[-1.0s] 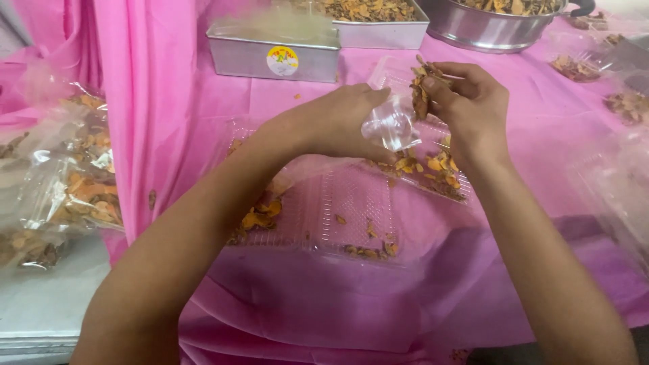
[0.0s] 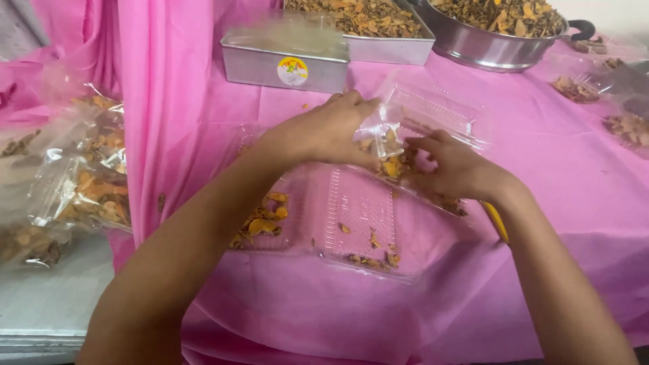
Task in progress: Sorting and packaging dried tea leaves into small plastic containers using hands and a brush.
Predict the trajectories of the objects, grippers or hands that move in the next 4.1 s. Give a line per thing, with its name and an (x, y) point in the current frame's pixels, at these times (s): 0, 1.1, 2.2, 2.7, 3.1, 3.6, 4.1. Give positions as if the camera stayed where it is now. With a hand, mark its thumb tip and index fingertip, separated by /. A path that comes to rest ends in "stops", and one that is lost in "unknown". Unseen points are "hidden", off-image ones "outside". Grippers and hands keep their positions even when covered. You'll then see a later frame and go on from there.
small clear plastic bag: (371, 138) (378, 136) (368, 155) (366, 160) (361, 149) (367, 149) (380, 144)
handful of dried tea leaves: (408, 164) (418, 119) hidden hidden hidden hidden hidden
handful of dried tea leaves: hidden (433, 185) (444, 186) (410, 179) (397, 169) (430, 147) hidden
left hand: (382, 172)/(376, 103) (385, 167)/(387, 105) (386, 179)/(387, 121) (391, 178)/(386, 123) (386, 170)/(377, 117) (385, 175)/(384, 113) (394, 179)/(407, 104)
right hand: (415, 183)/(409, 149) (414, 130)/(407, 109) (484, 201)/(449, 174) (413, 190)/(406, 151) (385, 188)/(386, 163) (425, 155)/(427, 146) (431, 131)/(418, 118)

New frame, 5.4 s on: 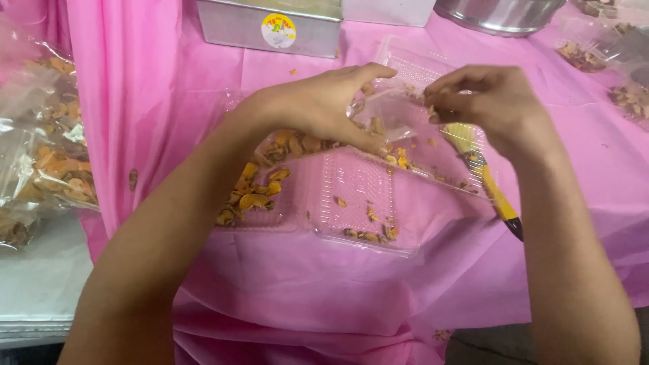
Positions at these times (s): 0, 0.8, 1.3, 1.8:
small clear plastic bag: (365, 118) (371, 105) (366, 112) (372, 111)
pinch of dried tea leaves: (398, 157) (398, 157) (380, 154) (429, 84)
left hand: (384, 155)/(390, 72) (399, 138)/(404, 52) (396, 143)/(401, 62) (395, 145)/(403, 61)
right hand: (429, 102)/(425, 97) (396, 133)/(393, 118) (379, 154)/(379, 156) (427, 92)/(431, 76)

